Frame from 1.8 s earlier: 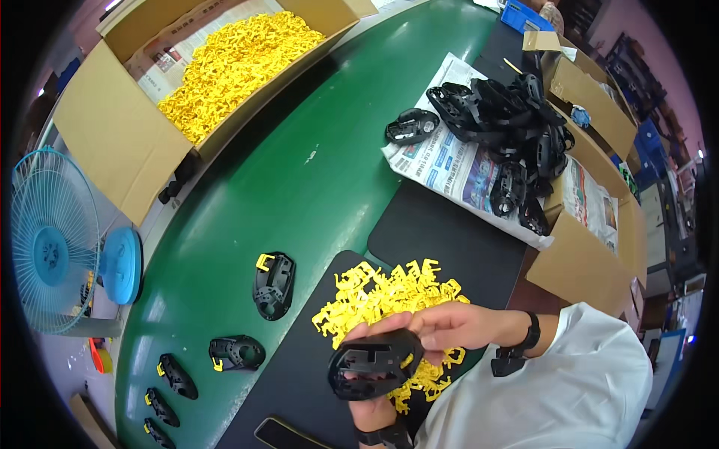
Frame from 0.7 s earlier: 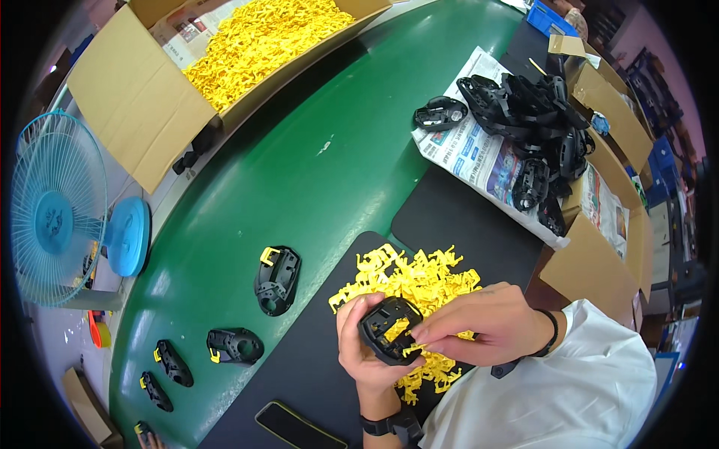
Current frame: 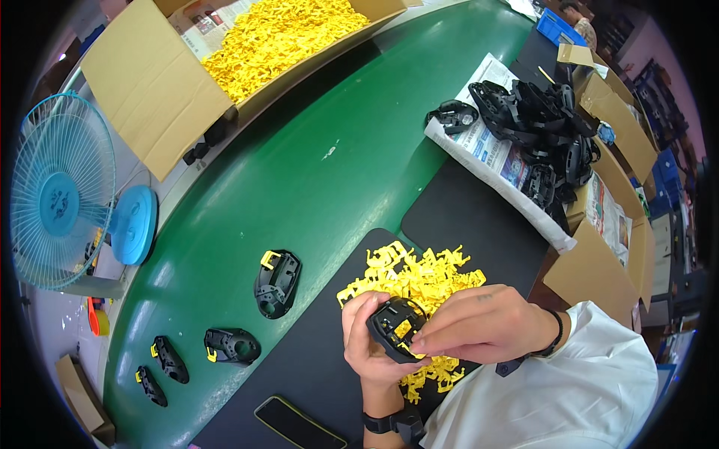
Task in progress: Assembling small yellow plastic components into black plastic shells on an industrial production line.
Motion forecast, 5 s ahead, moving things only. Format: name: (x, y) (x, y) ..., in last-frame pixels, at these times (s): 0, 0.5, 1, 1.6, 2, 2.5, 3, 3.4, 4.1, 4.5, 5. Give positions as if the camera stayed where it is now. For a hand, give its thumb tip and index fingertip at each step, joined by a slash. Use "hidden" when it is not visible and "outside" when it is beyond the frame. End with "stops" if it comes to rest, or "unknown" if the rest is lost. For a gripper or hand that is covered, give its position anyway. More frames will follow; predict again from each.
black plastic shell: (399, 329) (386, 332) (395, 329) (349, 198) stops
black plastic shell: (453, 117) (453, 117) (453, 117) (453, 117) (448, 130) (450, 139) (382, 324) (364, 336) (386, 335) (397, 335) (380, 330)
small yellow plastic clip: (412, 351) (400, 360) (394, 358) (323, 188) stops
small yellow plastic clip: hidden hidden hidden hidden hidden hidden hidden (464, 253) (395, 347) (412, 359) (394, 365)
left hand: (445, 351)/(375, 295) (424, 333)/(358, 307) (401, 343)/(336, 288) (320, 314)/(318, 296) (327, 312)/(328, 299) (333, 318)/(333, 302) (351, 351)/(372, 273) (329, 371)/(349, 291) (413, 363)/(351, 306) (433, 357)/(365, 308) (385, 346)/(341, 324)
right hand: (441, 354)/(419, 349) (443, 362)/(407, 364) (416, 352)/(379, 341) (384, 167)/(375, 134) (455, 131)/(446, 118) (447, 158)/(433, 136) (448, 285)/(442, 260) (466, 263)/(462, 249) (428, 359)/(408, 357) (435, 359)/(411, 361) (441, 360)/(403, 368)

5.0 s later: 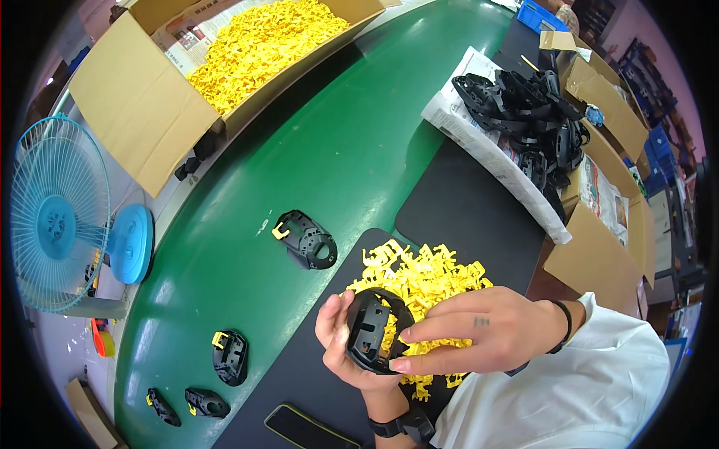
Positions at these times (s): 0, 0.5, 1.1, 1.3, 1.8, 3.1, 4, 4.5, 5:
black plastic shell: (379, 330) (363, 328) (363, 177) (345, 219) stops
black plastic shell: hidden hidden hidden hidden (525, 92) (361, 326) hidden hidden (390, 308)
small yellow plastic clip: (395, 364) (376, 359) (341, 171) (319, 212) stops
small yellow plastic clip: hidden hidden hidden hidden hidden (429, 239) hidden hidden (471, 299)
left hand: (386, 346)/(340, 326) (390, 342)/(322, 318) (331, 319)/(329, 300) (333, 316)/(332, 301) (352, 316)/(353, 303) (345, 363)/(351, 280) (301, 362)/(305, 289) (337, 340)/(329, 270) (376, 321)/(368, 276)
right hand: (443, 356)/(404, 367) (436, 351)/(394, 353) (361, 198)/(364, 161) (425, 129)/(424, 103) (531, 115)/(530, 101) (445, 257)/(439, 253) (421, 252)/(409, 246) (439, 270)/(424, 257) (487, 333)/(485, 317)

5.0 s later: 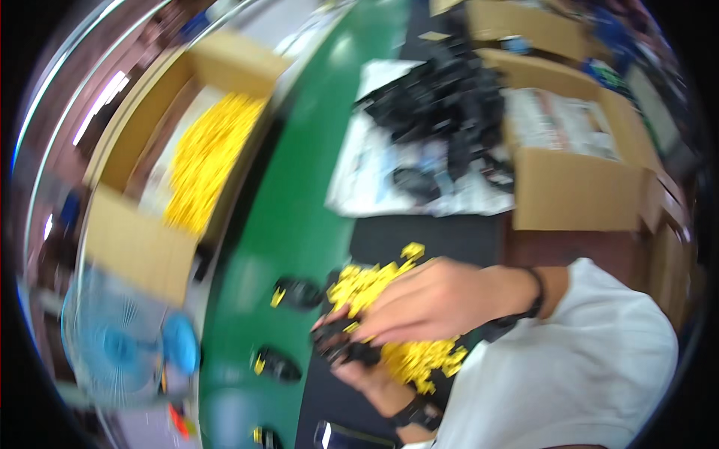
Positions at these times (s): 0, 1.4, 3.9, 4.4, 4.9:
black plastic shell: (344, 341) (317, 369) (285, 260) stops
black plastic shell: hidden hidden hidden (404, 334) (347, 341)
small yellow plastic clip: (353, 328) (329, 390) (266, 261) stops
left hand: (329, 356)/(318, 325) (354, 354)/(310, 348) (334, 327)/(334, 322) (360, 364)/(419, 291) (300, 375)/(321, 308)
right hand: (378, 348)/(357, 340) (402, 368)/(356, 382) (413, 113)/(403, 109) (389, 312)/(370, 312) (374, 258)/(362, 254)

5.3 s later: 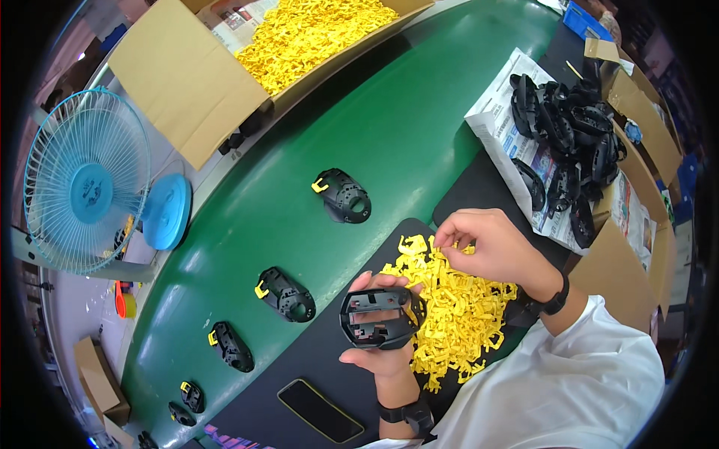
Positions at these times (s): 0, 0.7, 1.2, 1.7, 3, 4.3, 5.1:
black plastic shell: (382, 318) (382, 319) (391, 319) (400, 320) (424, 304) (424, 289) (423, 247)
small yellow plastic clip: hidden hidden (439, 262) (433, 295) (421, 324) (431, 313) (414, 262)
small yellow plastic clip: hidden hidden hidden (411, 291) (423, 264) (396, 263) (375, 255)
right hand: (450, 250)/(441, 241) (430, 260)/(430, 246) (441, 267)/(431, 252) (442, 303)/(437, 291) (443, 338)/(433, 334) (459, 332)/(437, 320) (443, 269)/(419, 215)

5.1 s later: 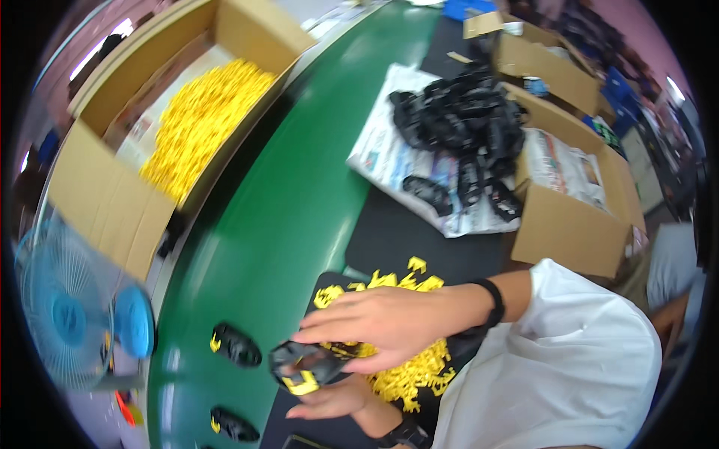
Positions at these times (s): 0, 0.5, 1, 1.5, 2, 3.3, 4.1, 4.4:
black plastic shell: (308, 365) (297, 230) (297, 243) stops
black plastic shell: (428, 194) (428, 194) (420, 185) (354, 367) (353, 345) hidden (379, 339) (383, 345)
small yellow plastic clip: (301, 384) (283, 230) (290, 251) stops
small yellow plastic clip: (286, 364) (280, 358) (325, 339) (353, 318) hidden hidden (398, 352) (402, 359)
left hand: (280, 417)/(278, 351) (289, 360)/(263, 352) (321, 347)/(305, 329) (345, 413)/(328, 312) (332, 388)/(316, 315) (404, 327)/(366, 287) (422, 355)/(353, 309) (419, 353)/(359, 315)
right hand: (347, 363)/(297, 331) (311, 237)/(309, 207) (427, 206)/(423, 171) (391, 382)/(363, 351) (373, 319)/(357, 307) (443, 354)/(425, 345) (426, 357)/(412, 354) (427, 359)/(410, 361)

